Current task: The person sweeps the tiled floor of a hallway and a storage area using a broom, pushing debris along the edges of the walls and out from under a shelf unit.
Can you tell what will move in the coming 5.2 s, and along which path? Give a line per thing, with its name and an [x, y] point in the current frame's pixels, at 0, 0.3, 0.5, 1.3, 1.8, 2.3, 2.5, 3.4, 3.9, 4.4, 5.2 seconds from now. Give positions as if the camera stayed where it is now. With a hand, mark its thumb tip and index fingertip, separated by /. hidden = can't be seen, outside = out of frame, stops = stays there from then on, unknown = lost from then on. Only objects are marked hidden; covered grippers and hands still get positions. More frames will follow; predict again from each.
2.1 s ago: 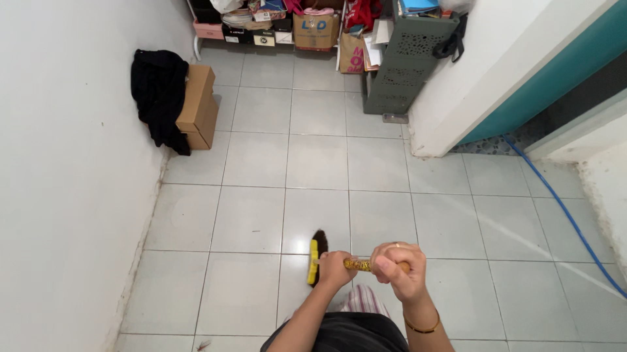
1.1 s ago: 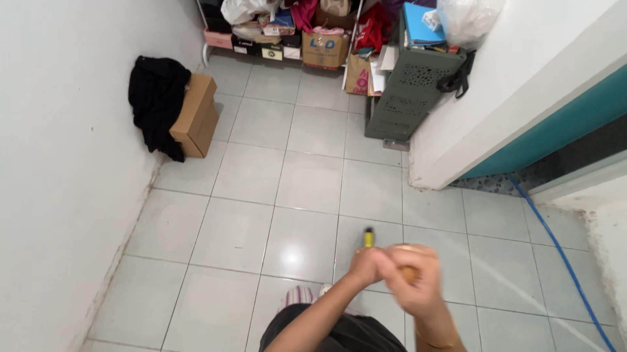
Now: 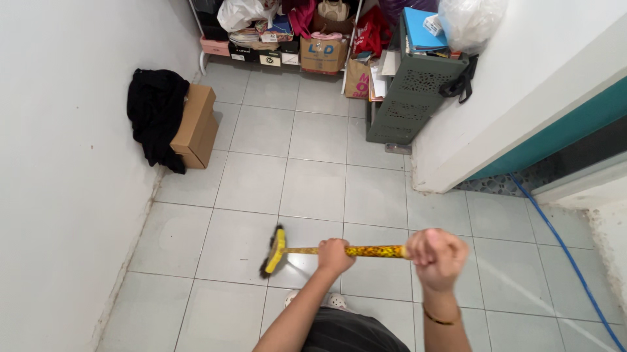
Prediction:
broom with yellow head and leopard-print handle: [349, 251] [378, 258] [374, 261] [338, 244] [367, 249] [358, 259] [355, 260] [372, 260] [350, 258] [331, 250] [350, 269]
left hand: [351, 256]/[347, 252] [386, 263]/[382, 261] [389, 257]/[392, 254] [343, 247]/[338, 250] [372, 252]/[369, 255] [369, 257]/[368, 251] [362, 264]/[355, 266] [377, 264]/[372, 264] [366, 262]/[358, 261] [337, 255]/[333, 256] [371, 259]/[375, 262]
right hand: [433, 233]/[430, 260] [418, 242]/[423, 271] [352, 248]/[370, 265] [397, 225]/[399, 248] [405, 222]/[406, 246] [336, 245]/[355, 260] [370, 240]/[380, 261] [403, 246]/[407, 272] [347, 249]/[362, 268] [388, 233]/[389, 256] [325, 257]/[347, 274]

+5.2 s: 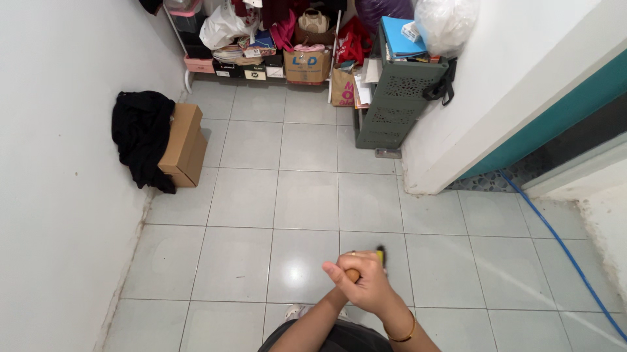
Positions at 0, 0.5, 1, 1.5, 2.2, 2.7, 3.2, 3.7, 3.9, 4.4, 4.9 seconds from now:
broom with yellow head and leopard-print handle: [354, 275] [354, 249] [367, 225] [387, 200] [334, 173] [355, 157] [348, 164] [324, 160] [325, 158] [358, 158] [338, 172]
left hand: [373, 263]/[377, 265] [358, 255]/[355, 256] [365, 232]/[360, 232] [383, 207]/[390, 208] [342, 184]/[337, 192] [364, 174]/[360, 177] [369, 185]/[365, 184] [334, 172]/[329, 180] [330, 173]/[330, 175] [375, 182]/[373, 182] [347, 192]/[343, 195]
right hand: [328, 265]/[351, 281] [399, 230]/[407, 252] [465, 194]/[463, 223] [349, 187]/[363, 201] [377, 136]/[382, 159] [428, 106]/[426, 135] [343, 131]/[355, 148] [359, 118]/[365, 140] [379, 115]/[379, 133] [334, 128]/[349, 143] [357, 127]/[367, 146]

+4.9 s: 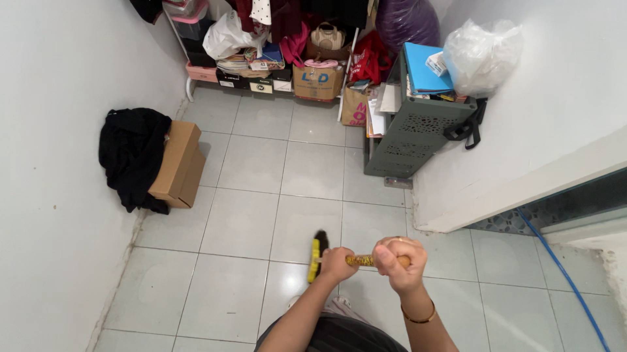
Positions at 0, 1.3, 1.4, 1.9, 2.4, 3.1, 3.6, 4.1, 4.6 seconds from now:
broom with yellow head and leopard-print handle: [350, 260] [364, 270] [353, 265] [343, 254] [354, 251] [351, 250] [343, 226] [394, 193] [376, 170]
left hand: [357, 263]/[352, 266] [375, 264]/[372, 260] [368, 264]/[362, 264] [350, 256]/[344, 259] [359, 254]/[359, 251] [369, 256]/[364, 257] [348, 226]/[342, 234] [403, 205]/[394, 209] [381, 182]/[374, 189]
right hand: [380, 245]/[392, 268] [340, 263]/[362, 276] [355, 257]/[367, 273] [387, 234]/[396, 257] [438, 234]/[439, 263] [350, 244]/[366, 264] [412, 207]/[413, 231] [416, 157]/[422, 178] [406, 129]/[413, 150]

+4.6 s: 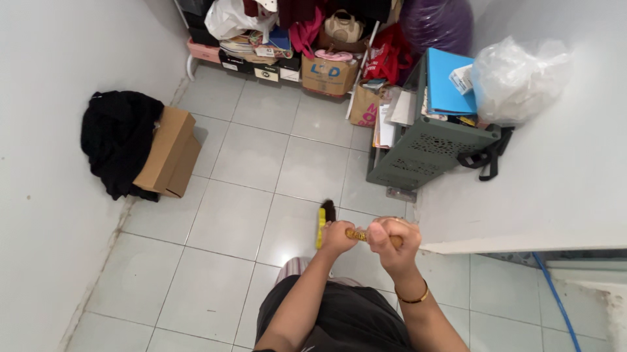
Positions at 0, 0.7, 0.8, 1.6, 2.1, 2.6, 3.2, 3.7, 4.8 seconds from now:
broom with yellow head and leopard-print handle: [349, 234] [351, 207] [358, 212] [321, 191] [333, 186] [341, 210] [317, 203] [360, 202] [329, 200]
left hand: [361, 231]/[353, 237] [359, 215]/[358, 211] [367, 217]/[365, 216] [330, 202]/[329, 204] [340, 200]/[338, 201] [358, 210]/[356, 213] [325, 212]/[322, 213] [367, 214]/[364, 216] [333, 206]/[330, 208]
right hand: [375, 223]/[384, 246] [441, 182]/[434, 203] [415, 179]/[413, 198] [358, 162]/[363, 187] [408, 142]/[401, 173] [311, 183]/[333, 201] [362, 181]/[365, 204] [401, 173]/[400, 189] [386, 170]/[392, 195]

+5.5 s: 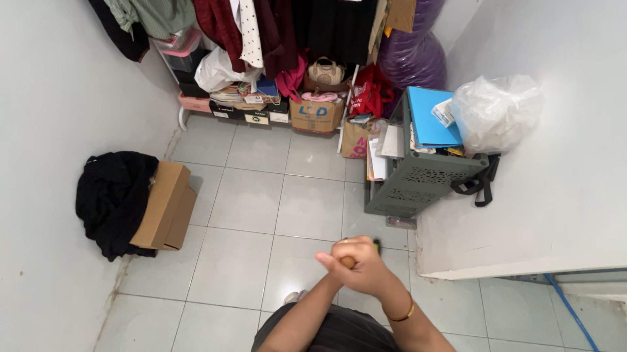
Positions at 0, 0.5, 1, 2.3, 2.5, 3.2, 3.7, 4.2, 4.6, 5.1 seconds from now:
broom with yellow head and leopard-print handle: [350, 262] [335, 234] [340, 194] [329, 109] [324, 106] [335, 82] [300, 91] [267, 98] [243, 57] [199, 92]
left hand: [371, 259]/[370, 261] [340, 238]/[338, 240] [346, 202]/[348, 198] [350, 136]/[347, 137] [346, 130]/[346, 126] [340, 109]/[336, 107] [303, 110]/[301, 115] [267, 116]/[269, 121] [251, 75]/[253, 83] [218, 107]/[211, 111]
right hand: [321, 256]/[350, 268] [380, 214]/[386, 239] [420, 165]/[417, 185] [324, 58]/[326, 67] [302, 76]/[318, 86] outside/[375, 18] [308, 34]/[317, 46] [283, 29]/[289, 36] outside [189, 57]/[201, 56]

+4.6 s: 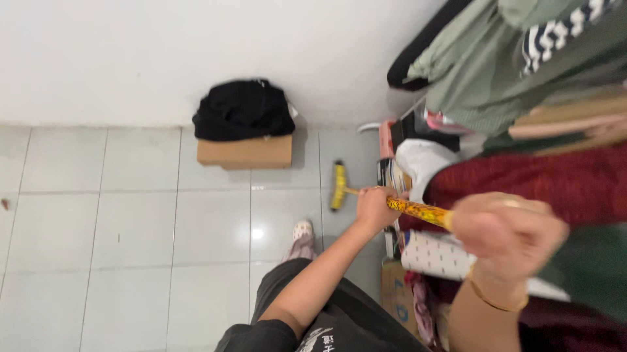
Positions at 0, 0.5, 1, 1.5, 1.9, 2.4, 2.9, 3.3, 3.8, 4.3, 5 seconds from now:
broom with yellow head and leopard-print handle: [391, 202] [342, 137] [340, 152] [396, 213] [403, 228] [433, 249] [403, 255] [394, 236] [406, 225] [305, 206] [266, 176]
left hand: [403, 199]/[392, 204] [358, 154]/[352, 146] [346, 151]/[338, 156] [396, 202]/[388, 207] [402, 206]/[394, 211] [429, 225]/[416, 232] [398, 242]/[395, 239] [387, 222]/[381, 225] [414, 220]/[405, 219] [317, 197]/[314, 204] [295, 173]/[292, 179]
right hand: [482, 215]/[483, 236] [336, 128]/[351, 142] [366, 155]/[386, 166] [466, 240]/[489, 233] [441, 292]/[472, 279] [514, 285]/[523, 305] [491, 250]/[485, 272] [538, 234]/[518, 259] [434, 220]/[436, 240] [381, 176]/[381, 202] [235, 152]/[256, 168]

